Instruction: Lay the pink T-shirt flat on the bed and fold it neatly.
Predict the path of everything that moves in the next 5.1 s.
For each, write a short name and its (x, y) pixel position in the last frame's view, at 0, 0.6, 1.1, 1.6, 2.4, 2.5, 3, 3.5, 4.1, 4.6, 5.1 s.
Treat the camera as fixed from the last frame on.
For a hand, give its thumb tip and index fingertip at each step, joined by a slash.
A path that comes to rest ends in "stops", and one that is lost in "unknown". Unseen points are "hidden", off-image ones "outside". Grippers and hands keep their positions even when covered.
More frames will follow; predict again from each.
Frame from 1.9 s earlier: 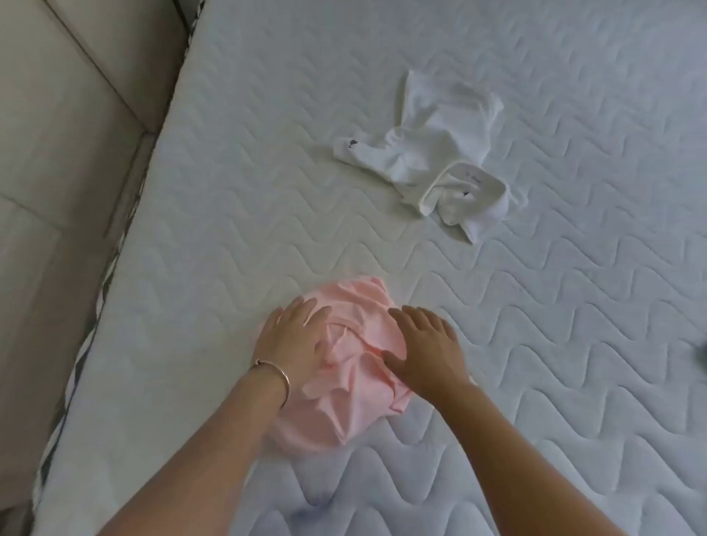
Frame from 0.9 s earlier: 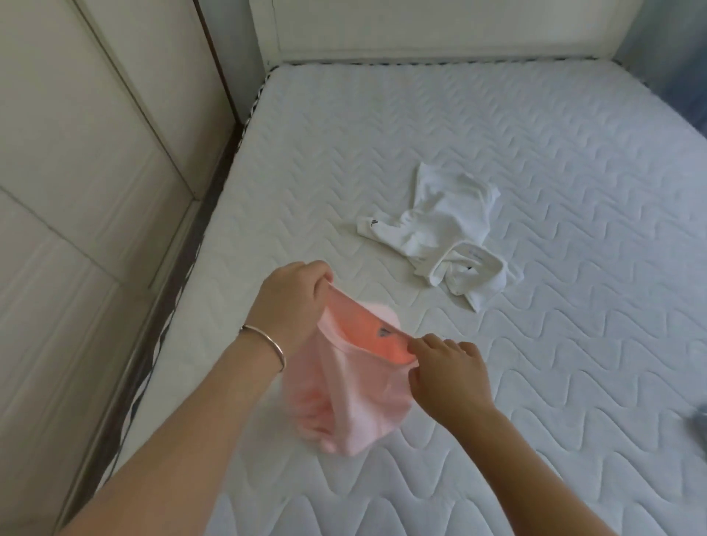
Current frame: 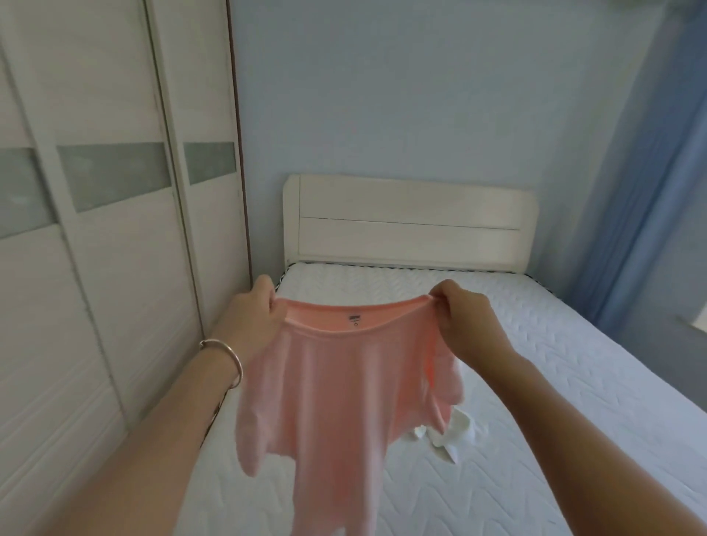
pink T-shirt: (345, 409) (356, 427) (345, 407) (336, 494) outside outside outside (345, 534) outside outside outside
left hand: (277, 296)/(268, 305) (282, 295)/(297, 297) (283, 299)/(269, 316) (263, 348)/(253, 361) outside outside (296, 475)/(275, 484) (306, 449)/(294, 456) (337, 531)/(331, 513) outside outside
right hand: (443, 294)/(430, 292) (429, 321)/(422, 314) (460, 311)/(454, 316) (444, 366)/(444, 369) outside/(604, 521) (618, 533)/(597, 512) (407, 468)/(414, 476) (393, 451)/(394, 455) (375, 527)/(379, 510) outside outside

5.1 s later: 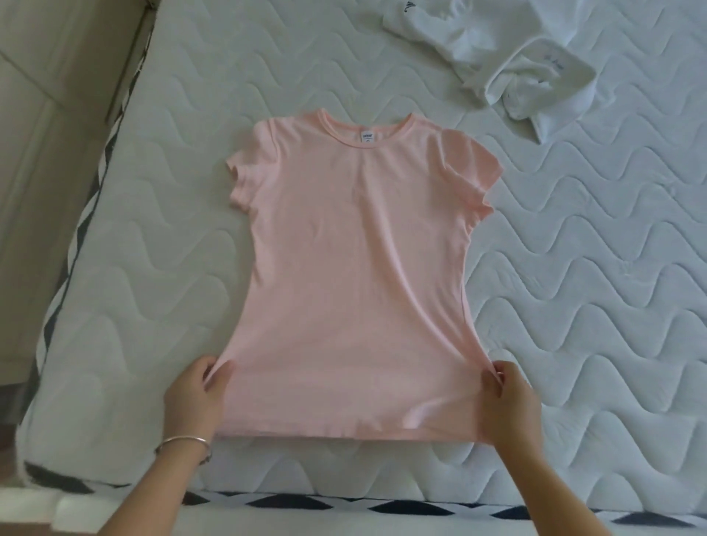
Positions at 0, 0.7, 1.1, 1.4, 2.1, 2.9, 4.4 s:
pink T-shirt: (360, 282) (360, 288) (357, 291) (361, 291) (366, 239) (371, 248) (356, 236)
left hand: (230, 363)/(221, 370) (234, 379)/(226, 389) (265, 273)/(254, 289) (250, 285)/(239, 272) (473, 212)/(459, 189) (511, 216)/(481, 192) (249, 139)/(250, 140)
right hand: (493, 370)/(484, 370) (495, 401)/(496, 393) (454, 276)/(458, 287) (482, 282)/(486, 280) (512, 139)/(515, 145) (502, 163)/(522, 138) (286, 122)/(283, 122)

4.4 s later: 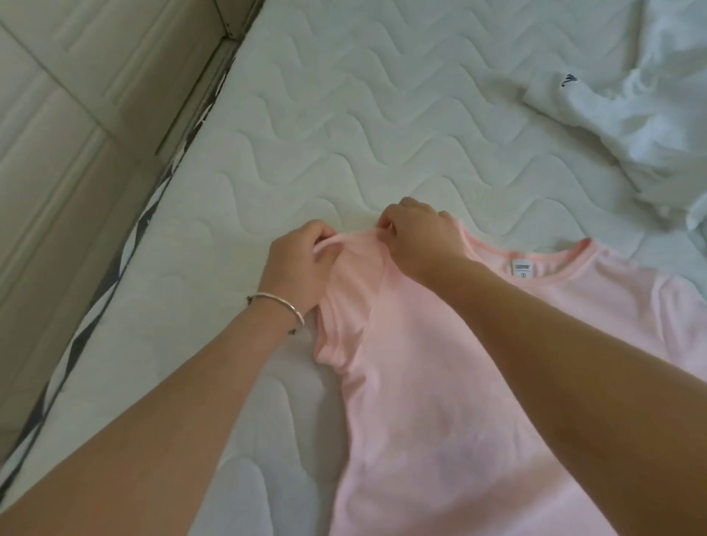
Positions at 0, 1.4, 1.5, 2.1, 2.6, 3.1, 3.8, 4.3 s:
pink T-shirt: (481, 425) (534, 425) (531, 423) (527, 420) (520, 415) (521, 422) (514, 448) (549, 435)
left hand: (335, 243)/(335, 243) (405, 210)/(403, 219) (386, 221)/(384, 212) (422, 223)/(434, 196) (396, 216)/(385, 215) (407, 289)/(408, 261) (489, 323)/(460, 267) outside/(706, 354)
right hand: (388, 222)/(381, 216) (402, 323)/(401, 332) (415, 329)/(404, 332) (402, 321)/(403, 306) (396, 312)/(405, 303) (382, 361)/(392, 323) (704, 406)/(695, 383) outside

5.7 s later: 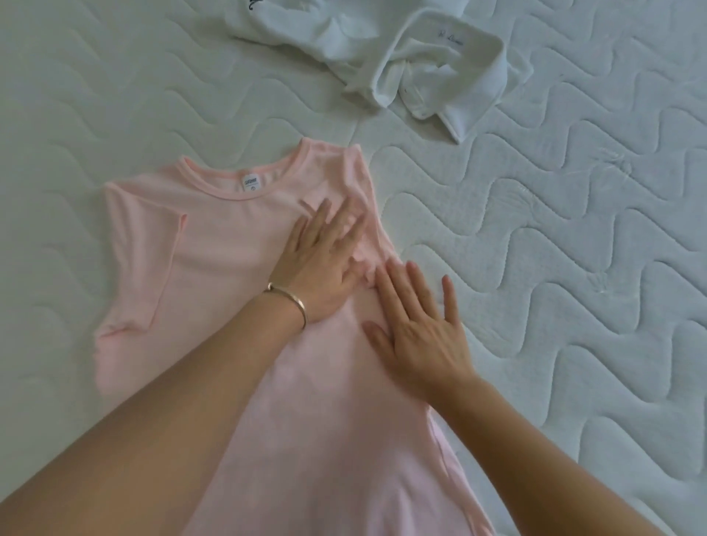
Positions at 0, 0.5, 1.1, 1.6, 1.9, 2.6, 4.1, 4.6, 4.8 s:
pink T-shirt: (276, 359) (263, 401) (275, 436) (273, 425) (266, 428) (270, 411) (173, 379) (201, 378) (169, 390)
left hand: (368, 258)/(363, 210) outside/(360, 481) outside outside/(94, 528) outside (285, 340)/(298, 317) (107, 257)/(122, 200) (121, 241)/(124, 189) (124, 250)/(109, 194)
right hand: (369, 318)/(384, 271) (405, 498)/(416, 431) outside (385, 529)/(392, 462) (400, 532)/(409, 465) (417, 448)/(446, 420) (92, 526)/(112, 444) unknown

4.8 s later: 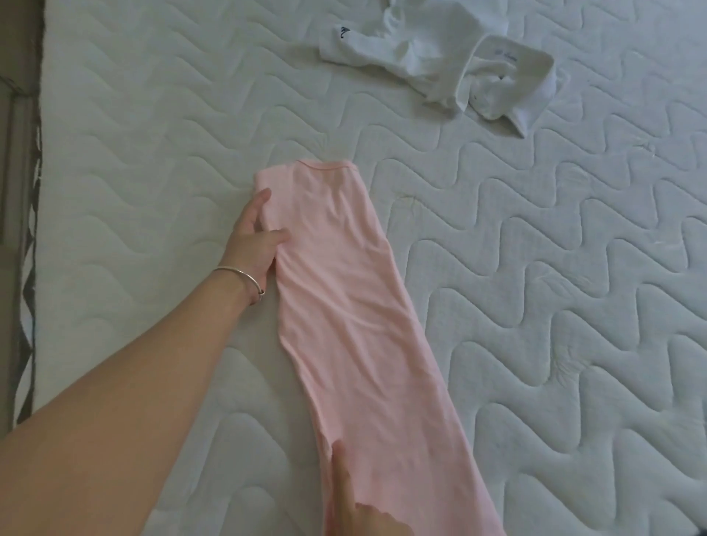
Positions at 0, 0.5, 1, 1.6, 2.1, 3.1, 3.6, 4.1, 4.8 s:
pink T-shirt: (356, 343) (360, 359) (359, 351) (351, 312) (340, 292) (356, 323) (388, 435) (386, 425) (374, 407)
left hand: (286, 237)/(271, 190) (295, 252)/(292, 218) (352, 321)/(333, 286) (324, 245)/(303, 219) (301, 198)/(273, 173) (360, 318)/(344, 284) (265, 348)/(325, 355) (324, 309)/(324, 304) (315, 307)/(299, 302)
right hand: outside/(439, 512) (300, 533)/(349, 449) (393, 407)/(405, 362) (374, 246)/(389, 209) (338, 197)/(341, 161) (334, 185)/(343, 174) (440, 407)/(404, 395) (408, 324)/(408, 322) (391, 308)/(378, 283)

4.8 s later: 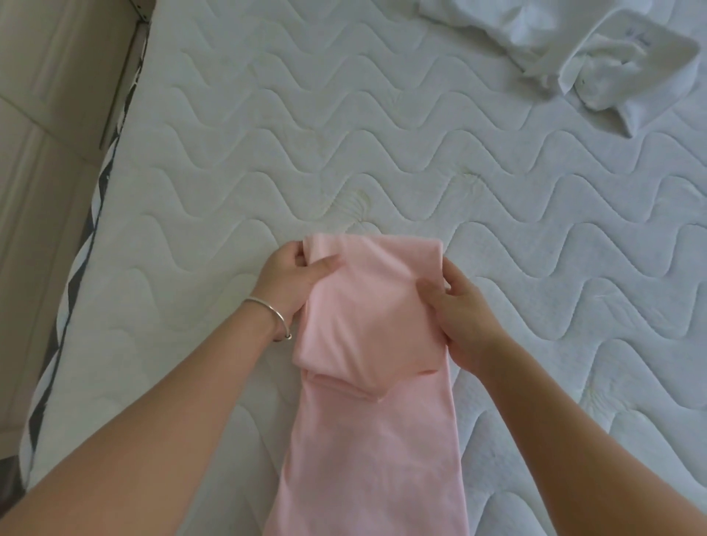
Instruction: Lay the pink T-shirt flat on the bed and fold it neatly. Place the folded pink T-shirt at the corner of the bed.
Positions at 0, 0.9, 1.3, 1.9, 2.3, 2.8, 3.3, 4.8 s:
pink T-shirt: (373, 370) (374, 372) (373, 355) (378, 291) (375, 313) (377, 367) (379, 369) (416, 410)
left hand: (343, 256)/(328, 247) (343, 260)/(319, 227) (351, 260)/(344, 226) (397, 316)/(411, 277) (331, 292)/(350, 292) (339, 373)/(313, 334) (369, 349)/(363, 311) (359, 383)/(339, 348)
right hand: (419, 279)/(413, 250) (387, 280)/(405, 221) (385, 233)/(390, 224) (401, 157)/(404, 155) (430, 245)/(433, 248) (421, 459)/(407, 449) (384, 336)/(391, 286) (492, 396)/(497, 400)

